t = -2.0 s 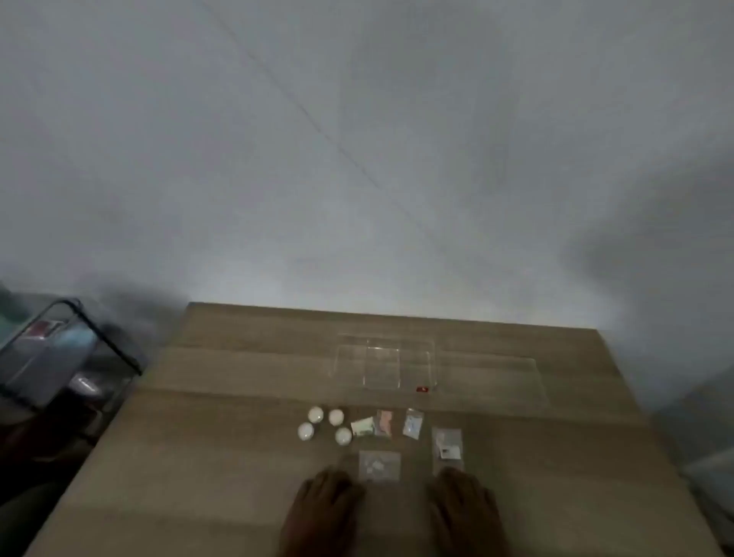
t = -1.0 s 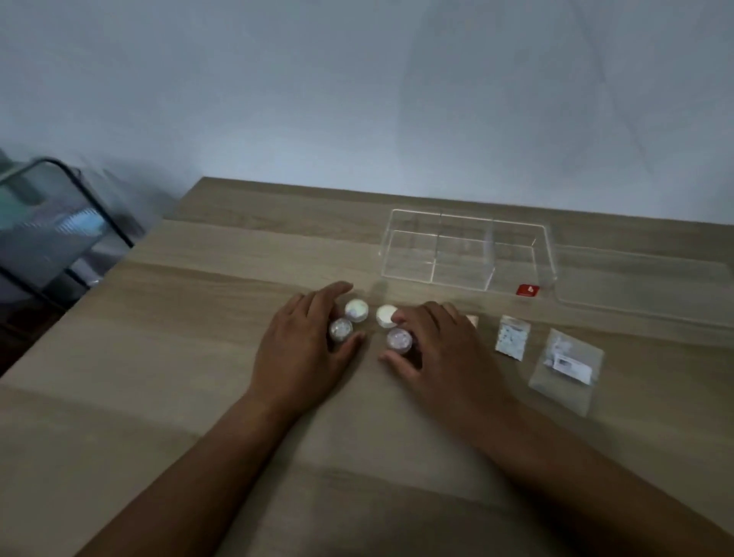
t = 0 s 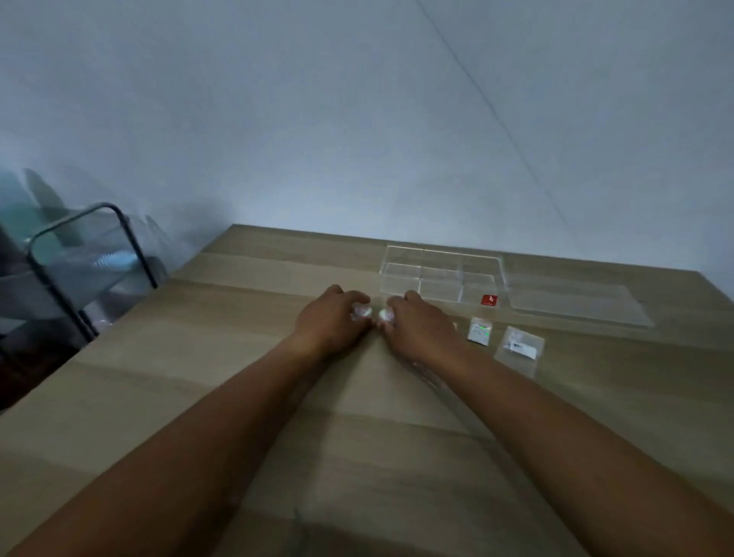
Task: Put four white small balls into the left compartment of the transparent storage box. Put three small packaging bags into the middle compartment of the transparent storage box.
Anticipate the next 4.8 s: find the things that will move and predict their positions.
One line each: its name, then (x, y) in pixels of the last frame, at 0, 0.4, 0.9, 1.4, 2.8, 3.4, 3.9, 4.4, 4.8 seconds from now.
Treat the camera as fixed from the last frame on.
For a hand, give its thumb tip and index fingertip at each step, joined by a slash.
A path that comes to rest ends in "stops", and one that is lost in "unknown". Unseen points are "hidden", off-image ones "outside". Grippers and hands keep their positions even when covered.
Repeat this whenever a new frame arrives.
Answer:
small white ball: (364, 310) (366, 311) (378, 282) (410, 252) hidden hidden (419, 277) stops
small white ball: (387, 314) (393, 318) (408, 308) (445, 301) (391, 270) (392, 279) (400, 294) stops
small white ball: hidden hidden (420, 309) (457, 302) (400, 259) (411, 277) (419, 291) stops
left hand: (375, 316)/(368, 296) (372, 314)/(367, 304) (385, 289)/(380, 275) (410, 255)/(413, 244) (384, 255)/(384, 254) (382, 265)/(380, 258) (379, 263)/(381, 260) (421, 277)/(425, 268) (445, 329)/(442, 316)
right hand: (379, 319)/(389, 309) (388, 322)/(395, 312) (406, 312)/(408, 300) (444, 305)/(444, 291) (398, 264)/(393, 249) (400, 277)/(385, 269) (412, 250)/(405, 247) (488, 267)/(481, 262) (484, 325)/(487, 315)

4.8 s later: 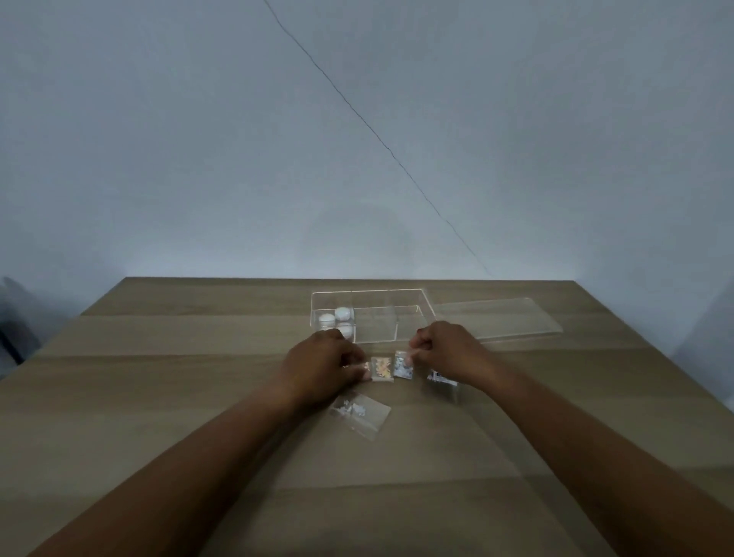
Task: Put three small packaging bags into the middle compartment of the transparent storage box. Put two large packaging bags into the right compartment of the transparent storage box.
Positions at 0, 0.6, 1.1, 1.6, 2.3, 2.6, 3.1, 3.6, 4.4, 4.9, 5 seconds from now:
small bag with white contents: (361, 371) (355, 370) (341, 359) (357, 304) (368, 320) (368, 331) stops
small bag with orange contents: (382, 369) (382, 369) (348, 359) (362, 299) (369, 317) (372, 323) hidden hidden hidden hidden hidden
small bag with iridescent contents: (404, 365) (405, 366) (382, 367) (388, 367) (422, 329) (410, 306) (371, 311) (367, 316) stops
large clear bag: (361, 412) (361, 412) (361, 412) (361, 412) (361, 412) (361, 412) (361, 412) (361, 412) (365, 413) (375, 400) (380, 394)
left hand: (370, 369)/(366, 355) (354, 380)/(351, 361) (348, 367)/(344, 362) (355, 299)/(356, 300) (372, 308)/(363, 301) (360, 289)/(361, 282) (312, 299)/(311, 281) (310, 296)/(314, 282) (355, 416)/(363, 380) (365, 412)/(369, 381) (371, 400)/(374, 377)
right hand: (407, 359)/(410, 348) (406, 358)/(409, 358) (378, 366)/(383, 360) (394, 359)/(391, 351) (425, 319)/(426, 314) (415, 297)/(418, 293) (377, 304)/(368, 298) (375, 299)/(365, 297) (425, 377)/(459, 385) (432, 379)/(447, 360) (434, 372)/(449, 356)

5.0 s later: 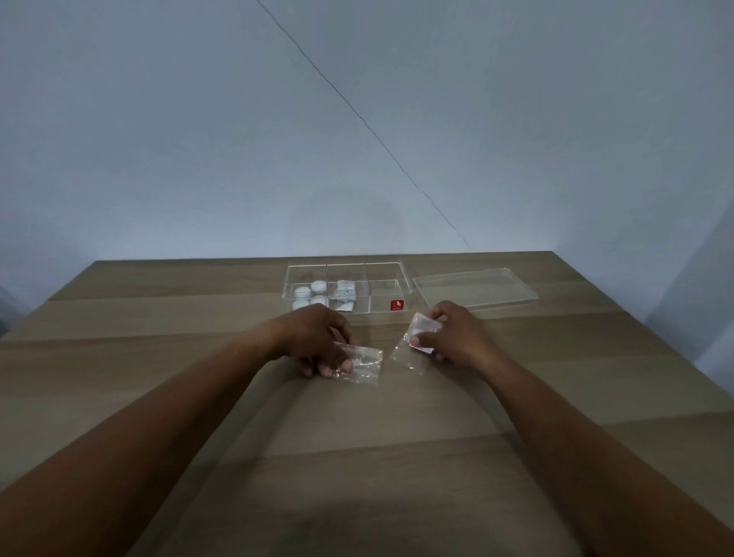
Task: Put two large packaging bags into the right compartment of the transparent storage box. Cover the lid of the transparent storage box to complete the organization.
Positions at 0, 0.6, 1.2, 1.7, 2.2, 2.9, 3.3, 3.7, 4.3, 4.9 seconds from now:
large clear bag: (357, 363) (388, 268) (385, 288) (380, 299) stops
large clear bag with white label: (416, 341) (432, 322) (441, 302) (412, 250) (383, 279) (381, 285) stops
transparent box lid: (475, 288) (475, 288) (475, 288) (475, 288) (475, 288) (475, 288) (475, 288) (473, 287) (491, 265) (361, 246)
left hand: (348, 370)/(351, 347) (378, 260)/(376, 244) (388, 281)/(394, 273) (353, 255)/(351, 242) (294, 273)/(294, 257) (325, 230)/(334, 227) (462, 290)/(461, 271) (466, 317)/(441, 273) (466, 282)/(470, 254) (329, 258)/(317, 221)
right hand: (411, 340)/(425, 324) (443, 315)/(446, 297) (451, 295)/(459, 280) (424, 241)/(425, 235) (385, 269)/(385, 257) (422, 244)/(416, 244) (517, 265)/(509, 260) (518, 291)/(527, 282) (541, 273)/(550, 266) (417, 271)/(420, 257)

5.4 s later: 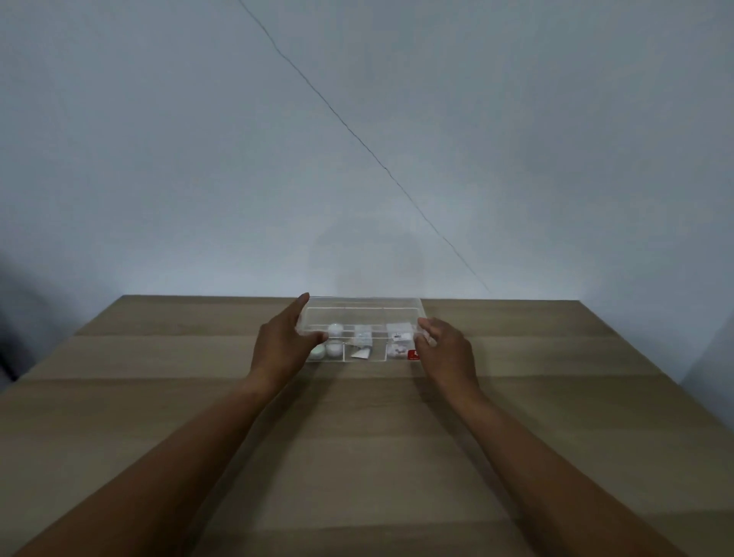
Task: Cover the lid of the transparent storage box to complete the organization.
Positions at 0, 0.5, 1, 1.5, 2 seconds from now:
left hand: (326, 334)/(305, 291) (326, 338)/(301, 294) (325, 338)/(302, 297) (322, 345)/(322, 320) (322, 342)/(316, 315)

